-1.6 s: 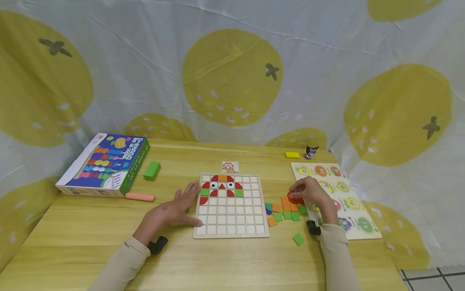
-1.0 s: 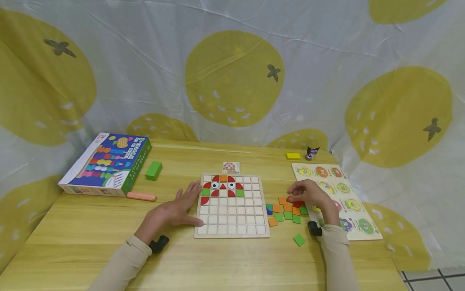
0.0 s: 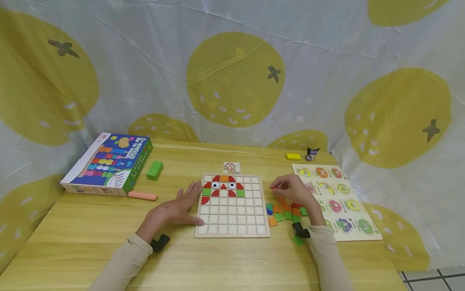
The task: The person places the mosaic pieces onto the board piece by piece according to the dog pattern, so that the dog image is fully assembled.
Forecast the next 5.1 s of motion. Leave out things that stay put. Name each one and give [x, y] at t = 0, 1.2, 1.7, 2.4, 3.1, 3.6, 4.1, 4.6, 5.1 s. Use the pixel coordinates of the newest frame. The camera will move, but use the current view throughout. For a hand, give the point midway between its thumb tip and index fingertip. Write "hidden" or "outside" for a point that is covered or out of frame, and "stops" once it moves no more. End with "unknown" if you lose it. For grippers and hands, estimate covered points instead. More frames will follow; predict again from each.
red quarter-circle tile: [275, 188] [215, 201] [215, 198] [215, 201] [213, 200] [213, 200] [212, 200] [214, 198] [217, 203]
right hand: [267, 191] [210, 199] [210, 197] [215, 202] [210, 204] [210, 204] [208, 203] [209, 201] [211, 206]

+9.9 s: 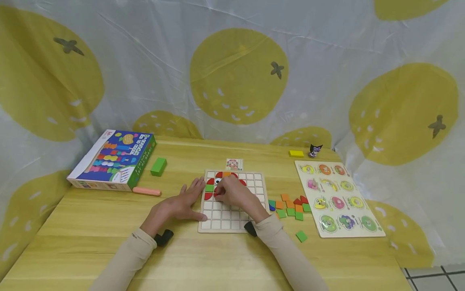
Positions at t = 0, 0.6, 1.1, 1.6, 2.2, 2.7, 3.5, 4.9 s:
orange square tile: [285, 197] [285, 197] [285, 196] [285, 196] [283, 196] [232, 198] [225, 196] [226, 197]
right hand: [210, 199] [211, 195] [270, 192] [280, 196] [277, 195] [229, 196] [221, 196] [269, 203]

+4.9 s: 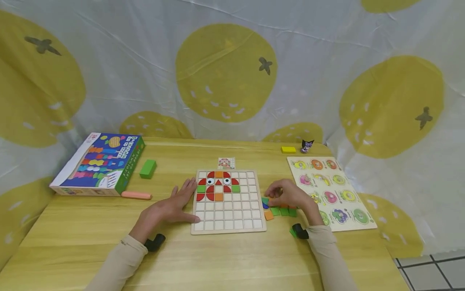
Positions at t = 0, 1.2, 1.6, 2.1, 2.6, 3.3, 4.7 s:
green square tile: [294, 232] [294, 232] [294, 232] [293, 232] [279, 207] [276, 204] [276, 204]
green square tile: [284, 212] [284, 212] [284, 212] [284, 212] [274, 197] stops
orange square tile: [268, 215] [268, 215] [268, 215] [268, 215] [266, 198] stops
green square tile: [275, 211] [275, 210] [272, 203] [272, 200] [270, 205] stops
right hand: [262, 202] [272, 212] [269, 205] [285, 225] [276, 206] [279, 194] [280, 186]

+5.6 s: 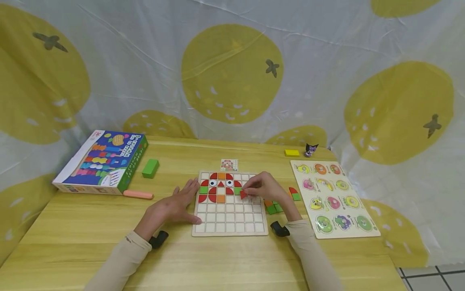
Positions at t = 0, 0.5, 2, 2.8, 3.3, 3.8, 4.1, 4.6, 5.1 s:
red quarter-circle tile: [243, 195] [229, 198] stops
red quarter-circle tile: [293, 191] [293, 191] hidden [291, 191] [290, 190] [291, 185] [271, 185] [244, 198] [240, 198]
right hand: [239, 192] [226, 197] [281, 187] [289, 194] [287, 193] [286, 188] [265, 184] [237, 195] [234, 196]

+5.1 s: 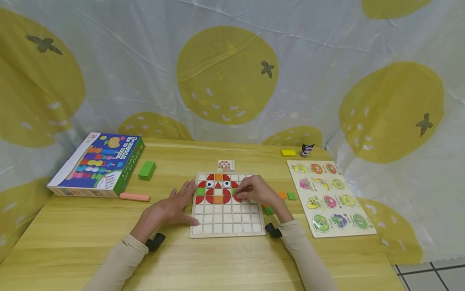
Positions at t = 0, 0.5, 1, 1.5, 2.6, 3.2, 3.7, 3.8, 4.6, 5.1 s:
green square tile: [272, 201] [272, 201] [272, 201] [272, 201] [273, 199] [223, 206] [219, 208] stops
right hand: [231, 196] [231, 200] [240, 194] [269, 201] [266, 198] [218, 204] [214, 207] [213, 206] [204, 198] [237, 190]

